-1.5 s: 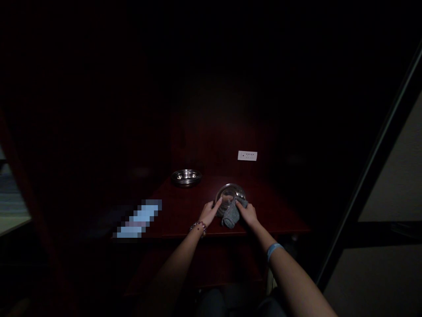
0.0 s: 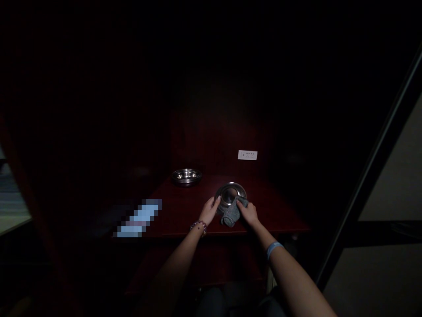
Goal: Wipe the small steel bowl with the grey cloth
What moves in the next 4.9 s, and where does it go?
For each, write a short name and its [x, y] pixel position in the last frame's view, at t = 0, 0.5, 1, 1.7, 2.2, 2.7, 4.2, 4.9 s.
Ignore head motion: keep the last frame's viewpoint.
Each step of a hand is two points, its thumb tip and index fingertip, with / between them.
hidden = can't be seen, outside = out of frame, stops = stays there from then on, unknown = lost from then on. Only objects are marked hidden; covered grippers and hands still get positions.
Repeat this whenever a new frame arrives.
left hand: [221, 199]/[223, 198] [223, 199]/[224, 197] [225, 205]/[223, 200] [225, 207]/[223, 202] [223, 207]/[222, 202] stops
right hand: [238, 202]/[238, 206] [238, 202]/[238, 206] [238, 202]/[238, 206] [237, 204]/[238, 209] [236, 204]/[237, 209] [240, 201]/[241, 199] [237, 213]/[232, 204] [232, 215]/[230, 208]

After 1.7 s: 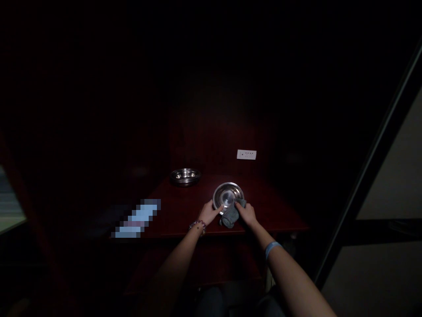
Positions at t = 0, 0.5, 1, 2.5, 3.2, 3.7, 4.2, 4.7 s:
left hand: [224, 207]/[222, 202] [222, 207]/[222, 202] [221, 206]/[220, 201] [221, 205]/[220, 203] [222, 204]/[220, 204] [220, 203]/[219, 201] [217, 199]/[219, 199] [218, 200]/[219, 204]
right hand: [236, 203]/[237, 208] [235, 204]/[236, 209] [239, 200]/[240, 199] [236, 212]/[232, 203] [231, 215]/[229, 207] [224, 225]/[221, 208] [219, 230]/[217, 206] [225, 221]/[222, 209]

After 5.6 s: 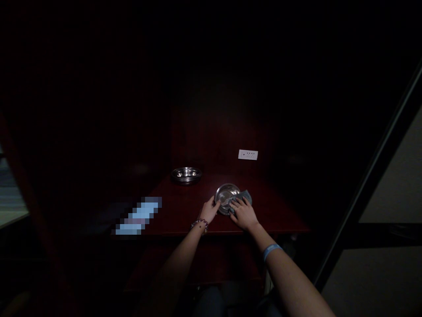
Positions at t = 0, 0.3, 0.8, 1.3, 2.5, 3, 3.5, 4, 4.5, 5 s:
grey cloth: [241, 202] [239, 204] [234, 209] [238, 205] [238, 211] [227, 217] [239, 205] [237, 207] [234, 209] [234, 211]
right hand: [230, 214]/[228, 204] [226, 213]/[226, 206] [221, 216]/[223, 204] [228, 213]/[227, 203] [227, 209]/[227, 206] [222, 212]/[220, 207] [225, 211]/[228, 204] [223, 218]/[224, 201] [233, 207]/[228, 199] [232, 207]/[226, 202]

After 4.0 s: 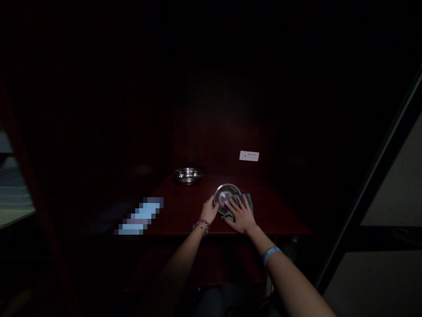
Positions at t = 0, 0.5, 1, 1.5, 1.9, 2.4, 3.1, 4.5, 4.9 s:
grey cloth: [239, 208] [236, 210] [235, 212] [235, 212] [233, 211] [231, 213] [236, 209] [228, 215] [227, 216]
right hand: [225, 218]/[225, 202] [234, 207]/[229, 200] [233, 208]/[228, 203] [228, 216]/[225, 208] [225, 220]/[226, 205] [223, 222]/[224, 206] [229, 214]/[229, 205] [223, 220]/[223, 208] [222, 222]/[221, 207]

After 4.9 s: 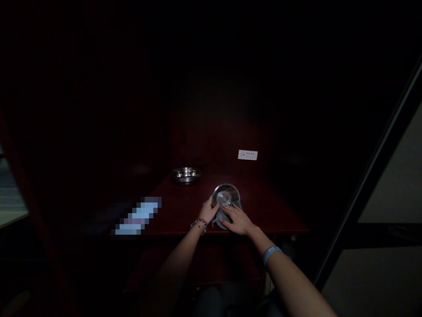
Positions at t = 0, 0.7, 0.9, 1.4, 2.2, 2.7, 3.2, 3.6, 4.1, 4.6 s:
grey cloth: [226, 216] [225, 215] [229, 214] [236, 206] [232, 212] [226, 216] [230, 213] [233, 211] [233, 211] [223, 218]
left hand: [219, 204]/[218, 194] [217, 204]/[217, 194] [217, 204]/[217, 194] [217, 204]/[217, 193] [223, 204]/[220, 198] [220, 204]/[219, 199] [217, 201]/[218, 196] [216, 197]/[218, 194] stops
right hand: [220, 221]/[220, 207] [221, 220]/[220, 208] [224, 214]/[222, 210] [227, 210]/[228, 202] [223, 213]/[225, 205] [221, 221]/[221, 205] [225, 215]/[224, 206] [227, 210]/[227, 202] [224, 212]/[225, 204] [214, 237]/[216, 208]

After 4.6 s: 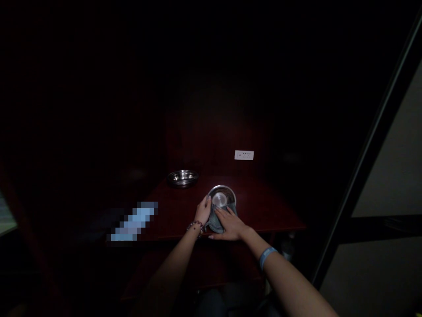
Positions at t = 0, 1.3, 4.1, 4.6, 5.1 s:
grey cloth: [220, 219] hidden [229, 216] stops
left hand: [211, 198]/[213, 195] [209, 198]/[211, 197] [216, 201]/[219, 198] [224, 212]/[224, 209] unknown

